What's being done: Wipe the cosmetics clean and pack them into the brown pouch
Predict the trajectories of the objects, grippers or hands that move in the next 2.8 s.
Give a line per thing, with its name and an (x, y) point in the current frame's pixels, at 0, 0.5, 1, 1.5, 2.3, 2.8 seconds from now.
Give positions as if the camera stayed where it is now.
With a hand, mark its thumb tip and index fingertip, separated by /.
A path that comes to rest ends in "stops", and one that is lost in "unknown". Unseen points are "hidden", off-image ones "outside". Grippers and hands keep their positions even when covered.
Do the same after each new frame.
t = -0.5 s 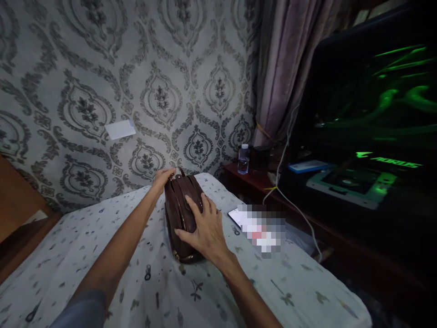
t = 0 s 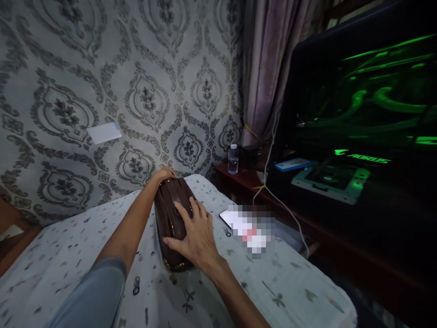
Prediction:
left hand: (178, 165)/(178, 166) (178, 168)/(177, 169) (178, 171)/(176, 169) (170, 177)/(168, 174) (163, 183)/(159, 188) (163, 188)/(163, 192)
right hand: (167, 239)/(176, 203) (165, 242)/(176, 201) (164, 241)/(180, 201) (164, 238)/(180, 201) (171, 229)/(175, 208) (171, 230)/(174, 212)

